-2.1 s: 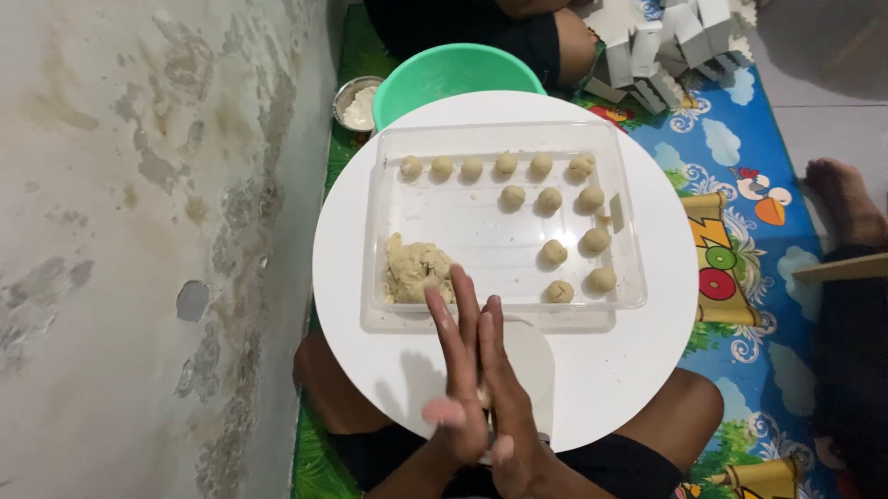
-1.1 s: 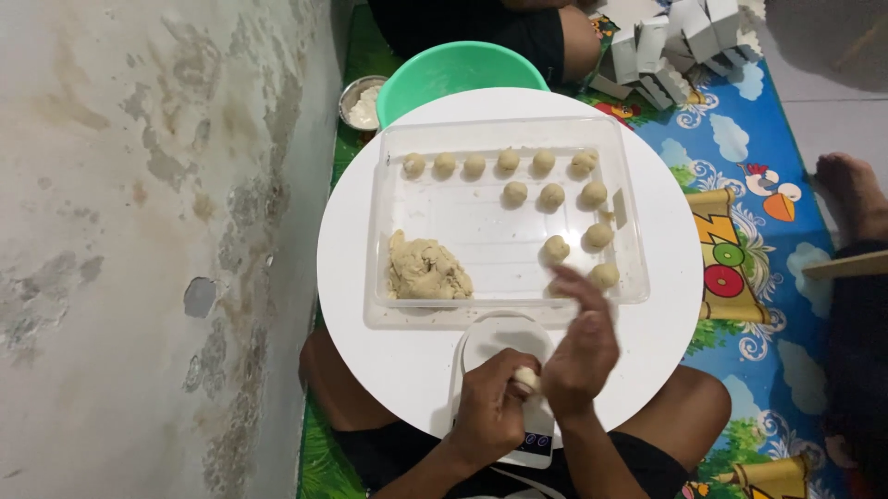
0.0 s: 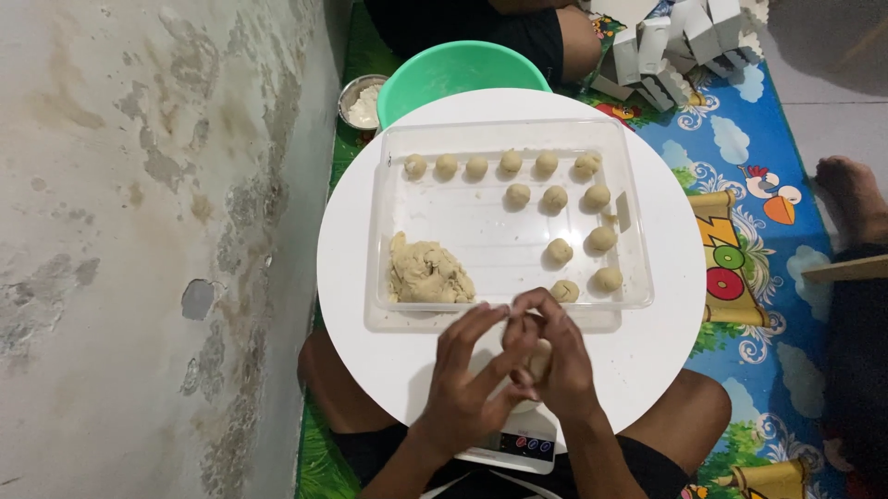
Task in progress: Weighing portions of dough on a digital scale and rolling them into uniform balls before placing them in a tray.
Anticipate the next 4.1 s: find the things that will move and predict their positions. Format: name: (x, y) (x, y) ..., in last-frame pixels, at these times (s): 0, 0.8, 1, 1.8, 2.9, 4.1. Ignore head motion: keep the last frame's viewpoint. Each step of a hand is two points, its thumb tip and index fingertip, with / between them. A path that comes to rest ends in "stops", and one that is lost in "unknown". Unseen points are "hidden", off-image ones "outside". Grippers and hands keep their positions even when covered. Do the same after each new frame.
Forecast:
smooth dough ball: (538, 360) (506, 336) (511, 342) (509, 345) hidden hidden
left hand: (543, 384)/(534, 336) (497, 343)/(504, 345) (506, 372)/(518, 331) (513, 368)/(509, 327) (521, 394)/(545, 380) (423, 321)/(463, 256)
right hand: (553, 319)/(510, 317) (498, 348)/(474, 291) (523, 316)/(491, 318) (539, 345)/(511, 287) (539, 319)/(522, 384) (540, 402)/(508, 284)

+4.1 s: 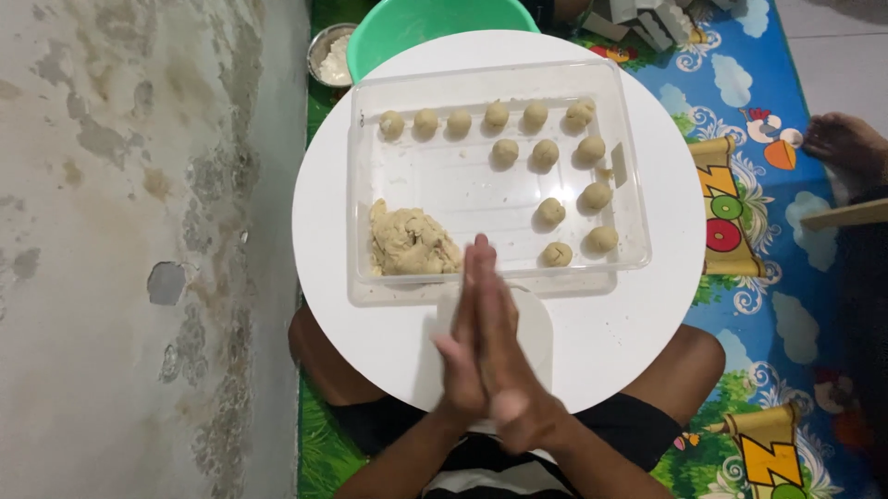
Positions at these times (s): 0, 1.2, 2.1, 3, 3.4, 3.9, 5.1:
left hand: (398, 308)/(441, 232) (456, 471)/(478, 314) (471, 415)/(444, 275) (490, 461)/(476, 296) (447, 417)/(452, 273) (526, 492)/(514, 347) (466, 473)/(474, 332)
right hand: (521, 398)/(486, 266) (515, 389)/(505, 287) (531, 410)/(494, 285) (489, 358)/(517, 262) (464, 387)/(536, 273) (593, 358)/(567, 230) (510, 329)/(527, 248)

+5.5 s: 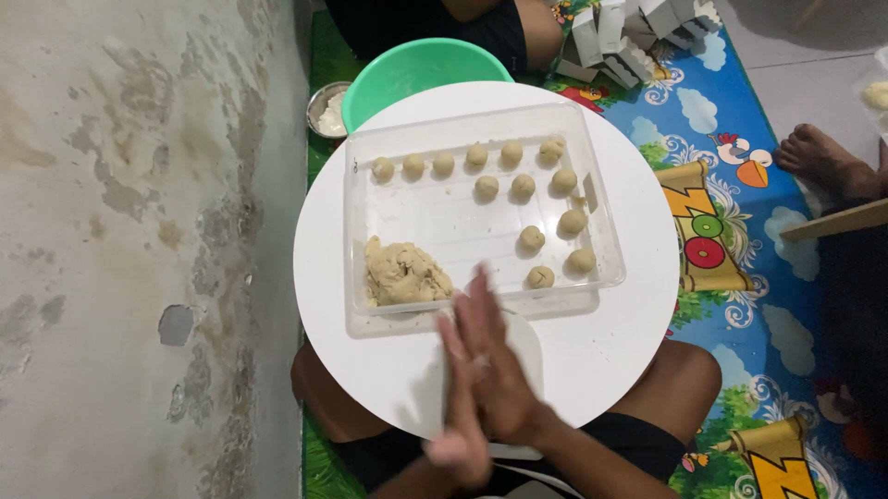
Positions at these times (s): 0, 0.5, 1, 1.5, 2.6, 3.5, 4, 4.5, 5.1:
smooth dough ball: hidden hidden (500, 408) hidden (481, 415) (457, 401) (475, 398) (495, 395) (460, 409)
left hand: (429, 452)/(446, 321) (387, 360)/(393, 271) (457, 449)/(455, 322) outside/(469, 385) (455, 432)/(463, 335) (484, 485)/(472, 347) (407, 375)/(397, 291) (485, 470)/(474, 330) (403, 407)/(397, 302)
right hand: (491, 376)/(485, 293) (453, 418)/(451, 335) (507, 375)/(504, 288) (497, 343)/(510, 264) (480, 474)/(443, 362) (470, 398)/(450, 308) (499, 459)/(460, 348) (547, 359)/(512, 261) (461, 410)/(462, 326)

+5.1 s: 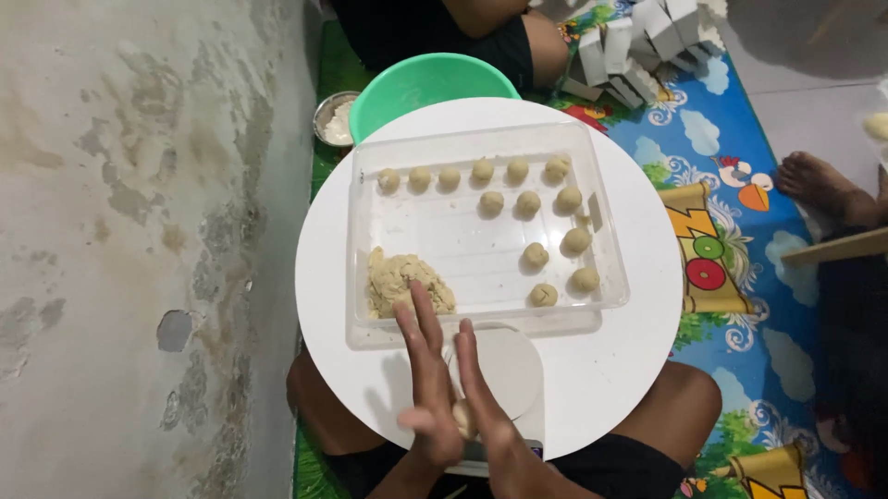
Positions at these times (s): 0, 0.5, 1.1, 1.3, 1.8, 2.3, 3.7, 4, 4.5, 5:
smooth dough ball: (463, 419) (504, 420) (465, 412) (511, 418) (463, 419) (476, 419) (492, 245) stops
creased dough ball: (534, 255) (534, 255) (534, 255) (534, 255) (534, 255) (534, 255) hidden hidden hidden (525, 231)
left hand: (408, 416)/(403, 309) (463, 459)/(457, 340) (399, 415)/(395, 301) outside/(489, 361) (407, 447)/(405, 325) (446, 438)/(429, 331) (433, 291)/(430, 257) stops
right hand: (465, 420)/(466, 335) (559, 428)/(498, 309) (470, 394)/(470, 323) (561, 399)/(507, 291) (461, 411)/(454, 325) (530, 419)/(473, 331) (497, 262)/(481, 239) (498, 255)/(482, 235) (516, 255)/(501, 225) (531, 247)/(520, 223)

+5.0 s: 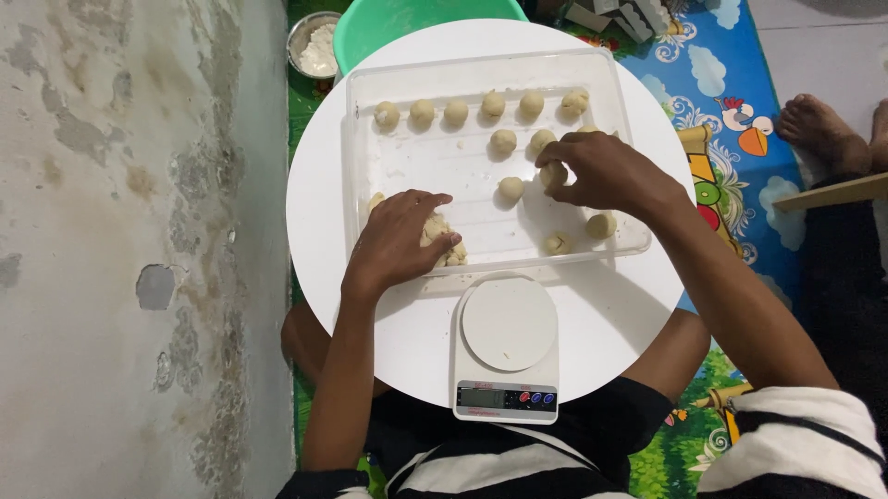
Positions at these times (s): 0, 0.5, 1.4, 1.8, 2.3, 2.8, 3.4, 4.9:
left hand: (449, 241)/(447, 202) (448, 239)/(446, 202) (431, 245)/(405, 138) (435, 258)/(419, 143) (424, 255)/(418, 143) (440, 250)/(413, 140) (425, 254)/(427, 148) (434, 261)/(448, 216)
right hand: (559, 193)/(546, 166) (563, 189)/(547, 170) (430, 255)/(417, 204) (425, 239)/(427, 227) (426, 235)/(432, 230) (428, 237)/(423, 213) (466, 243)/(444, 226) (534, 341)/(495, 287)

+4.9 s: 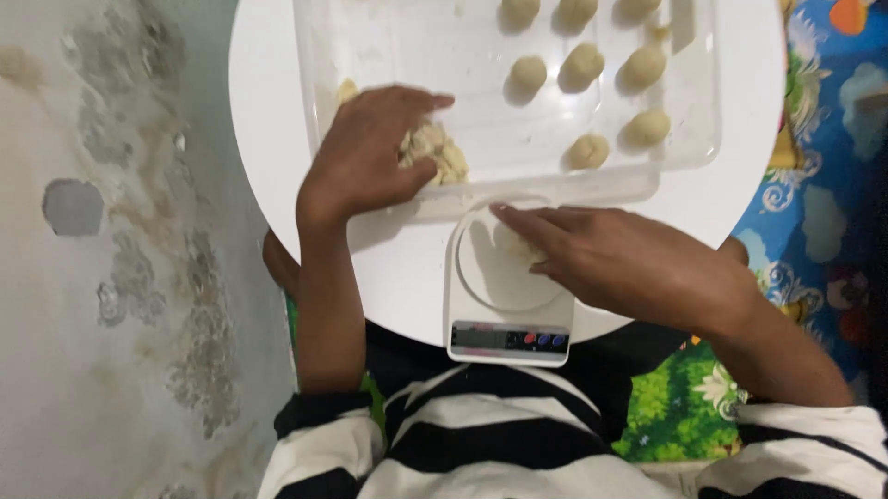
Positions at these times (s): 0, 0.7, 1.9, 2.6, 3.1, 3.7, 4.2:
elongated dough piece: hidden hidden hidden (434, 142) (513, 153) (505, 258) (492, 268)
left hand: (423, 167)/(443, 103) (424, 166)/(426, 119) (419, 176)/(432, 111) (409, 173)/(429, 111) (410, 178)/(440, 93) (405, 172)/(421, 107) (410, 166)/(413, 128)
right hand: (549, 274)/(502, 202) (534, 180)/(524, 164) (447, 160)/(438, 139) (448, 148)/(437, 138) (526, 178)/(499, 128) (544, 247)/(499, 250) (576, 232)/(510, 233)

